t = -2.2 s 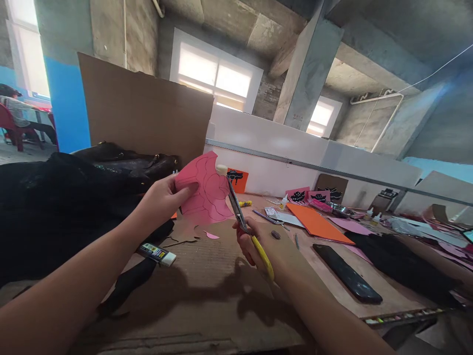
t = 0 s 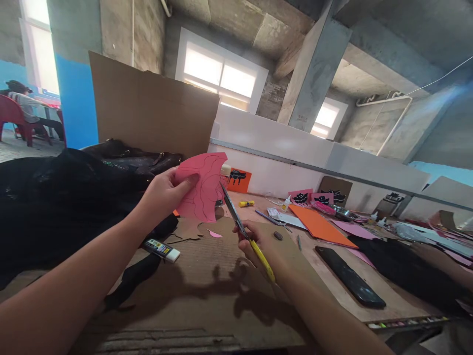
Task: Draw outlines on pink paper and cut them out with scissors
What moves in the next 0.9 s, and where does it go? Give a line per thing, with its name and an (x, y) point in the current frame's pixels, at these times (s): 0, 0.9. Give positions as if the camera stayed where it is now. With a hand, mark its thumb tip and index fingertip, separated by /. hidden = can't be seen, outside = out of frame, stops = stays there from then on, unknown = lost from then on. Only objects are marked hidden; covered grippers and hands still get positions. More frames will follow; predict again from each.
pink paper with drawn outlines: (202, 187) (211, 194)
left hand: (202, 176)/(198, 181) (213, 187)/(209, 189)
right hand: (243, 241)/(238, 236) (253, 241)/(246, 244)

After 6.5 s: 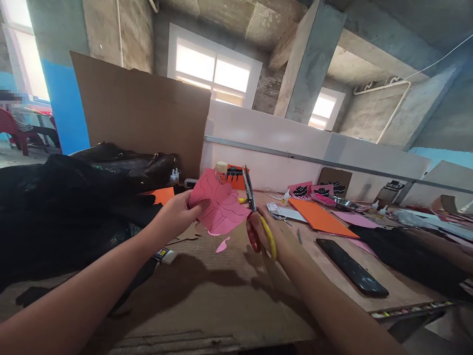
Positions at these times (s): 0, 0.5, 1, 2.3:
pink paper with drawn outlines: (220, 205) (235, 205) (232, 213) (212, 182)
scissors with yellow and red handles: hidden (270, 210) hidden (248, 223)
left hand: (211, 202)/(203, 210) (231, 204)/(223, 210) (233, 205)/(227, 205) (211, 176)/(207, 184)

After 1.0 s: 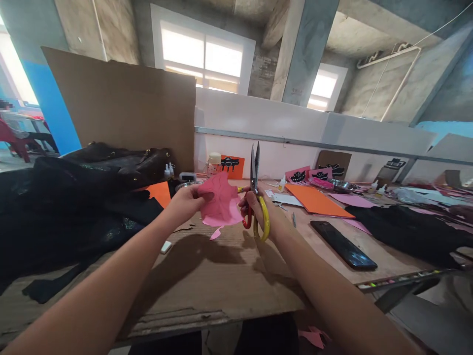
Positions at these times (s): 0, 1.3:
pink paper with drawn outlines: (220, 201) (196, 172)
left hand: (220, 193)/(216, 194) (192, 166)/(191, 174)

